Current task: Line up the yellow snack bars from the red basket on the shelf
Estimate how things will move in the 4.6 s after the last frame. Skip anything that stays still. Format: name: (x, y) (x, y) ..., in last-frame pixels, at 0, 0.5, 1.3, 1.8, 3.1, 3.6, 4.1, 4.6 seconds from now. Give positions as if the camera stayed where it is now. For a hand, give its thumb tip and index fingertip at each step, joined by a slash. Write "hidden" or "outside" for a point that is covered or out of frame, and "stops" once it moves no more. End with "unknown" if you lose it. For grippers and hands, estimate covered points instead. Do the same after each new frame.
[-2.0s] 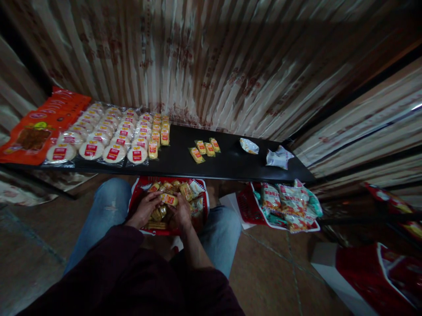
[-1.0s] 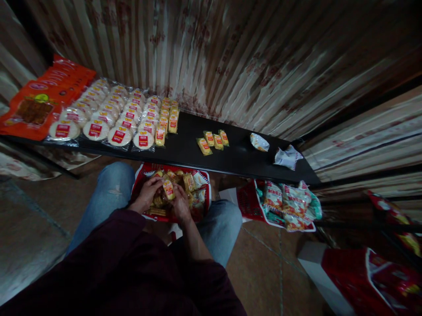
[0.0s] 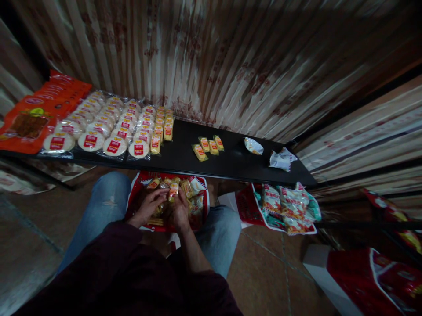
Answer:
yellow snack bar with red label: (173, 191) (174, 189) (178, 185) (182, 182) (175, 171) (177, 166) (178, 155) (178, 147)
left hand: (168, 197)/(170, 190) (171, 197)/(173, 189) (173, 197)/(179, 192) (175, 198)/(183, 191) (170, 175)/(173, 171) (176, 173)/(176, 167) (176, 161)/(175, 159) (175, 155)/(177, 151)

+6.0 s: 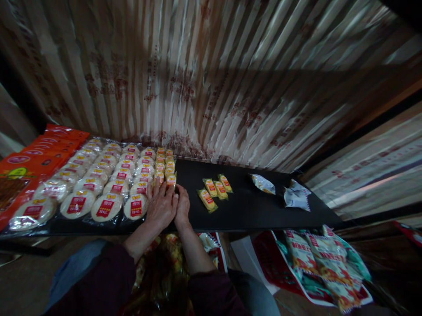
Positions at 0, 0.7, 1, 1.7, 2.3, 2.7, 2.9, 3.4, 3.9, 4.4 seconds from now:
left hand: (176, 195)/(177, 187) (173, 194)/(172, 186) (170, 195)/(172, 189) (170, 195)/(172, 187) (169, 195)/(171, 185) (173, 198)/(176, 188) (177, 209)/(183, 198) (175, 247)/(187, 225) (165, 279)/(172, 258) (169, 266)/(170, 252)
right hand: (176, 194)/(174, 185) (175, 190)/(175, 184) (176, 189)/(174, 184) (176, 184)/(174, 179) (175, 184)/(174, 179) (180, 189)/(180, 183) (183, 197)/(181, 190) (185, 226)/(180, 213) (191, 268)/(186, 249) (190, 264)/(189, 247)

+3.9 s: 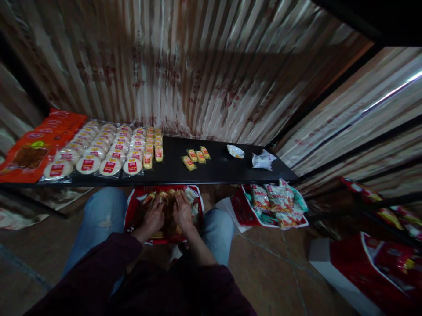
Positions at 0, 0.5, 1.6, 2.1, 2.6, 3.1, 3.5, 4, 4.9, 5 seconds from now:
yellow snack bar with red label: hidden hidden (164, 199) (161, 203) (158, 211) (157, 214) (152, 215) (150, 217) stops
left hand: (160, 212)/(165, 202) (163, 208)/(164, 202) (159, 199)/(162, 199) (153, 201)/(154, 201) (154, 206)/(154, 204) (152, 216)/(151, 204) (149, 217)/(150, 207) (150, 217)/(151, 209) (149, 215)/(149, 210) (148, 214)/(149, 210)
right hand: (177, 204)/(174, 194) (178, 205)/(178, 195) (168, 210)/(164, 204) (173, 203)/(172, 197) unknown

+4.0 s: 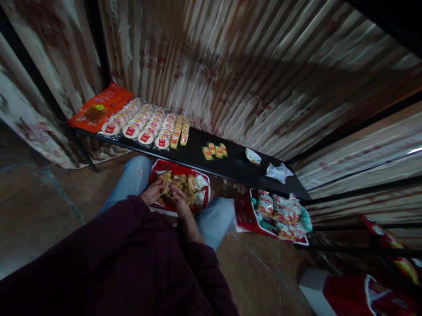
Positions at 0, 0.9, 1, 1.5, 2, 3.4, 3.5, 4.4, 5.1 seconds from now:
yellow snack bar with red label: (167, 186) (165, 185) (165, 185) (170, 184) (178, 183) (186, 158) (187, 155) (187, 143) (187, 142)
left hand: (167, 186)/(169, 180) (165, 185)/(166, 181) (165, 184)/(166, 181) (169, 183)/(170, 180) (174, 185)/(177, 182) (182, 162)/(184, 157) (182, 160)/(185, 153) (180, 149)/(186, 144) (181, 150)/(186, 144)

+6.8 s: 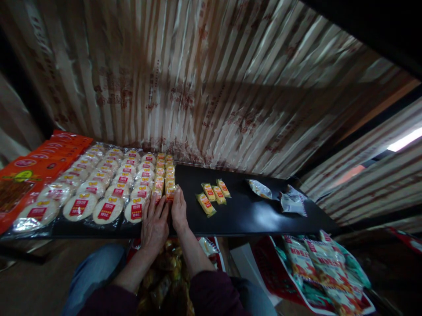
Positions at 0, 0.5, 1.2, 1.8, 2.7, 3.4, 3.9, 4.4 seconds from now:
yellow snack bar with red label: hidden hidden hidden hidden (158, 287) (161, 277) (165, 272) (165, 272)
left hand: (163, 217)/(170, 203) (162, 217)/(171, 201) (164, 223)/(172, 210) (159, 284)/(160, 266) (151, 282)/(154, 277) (151, 272)/(153, 266) (151, 267)/(155, 264) (153, 266)/(155, 266)
right hand: (179, 190)/(175, 185) (176, 190)/(174, 185) (181, 198)/(182, 193) (176, 278)/(172, 268) (164, 289)/(160, 278) unknown

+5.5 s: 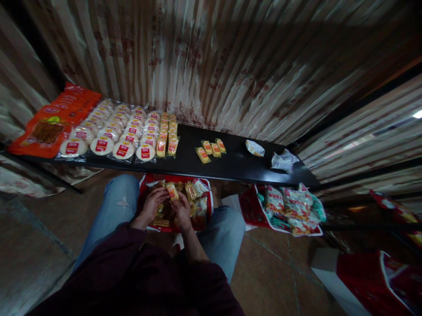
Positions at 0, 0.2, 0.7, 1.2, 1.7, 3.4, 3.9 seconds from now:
yellow snack bar with red label: (172, 191) (171, 193) (168, 194) (167, 194) (164, 192) (175, 190) (175, 172)
left hand: (165, 192)/(165, 189) (167, 193)/(165, 190) (167, 193)/(164, 190) (166, 193)/(164, 192) (165, 196)/(164, 193) (172, 195)/(171, 190) (171, 178)/(171, 174)

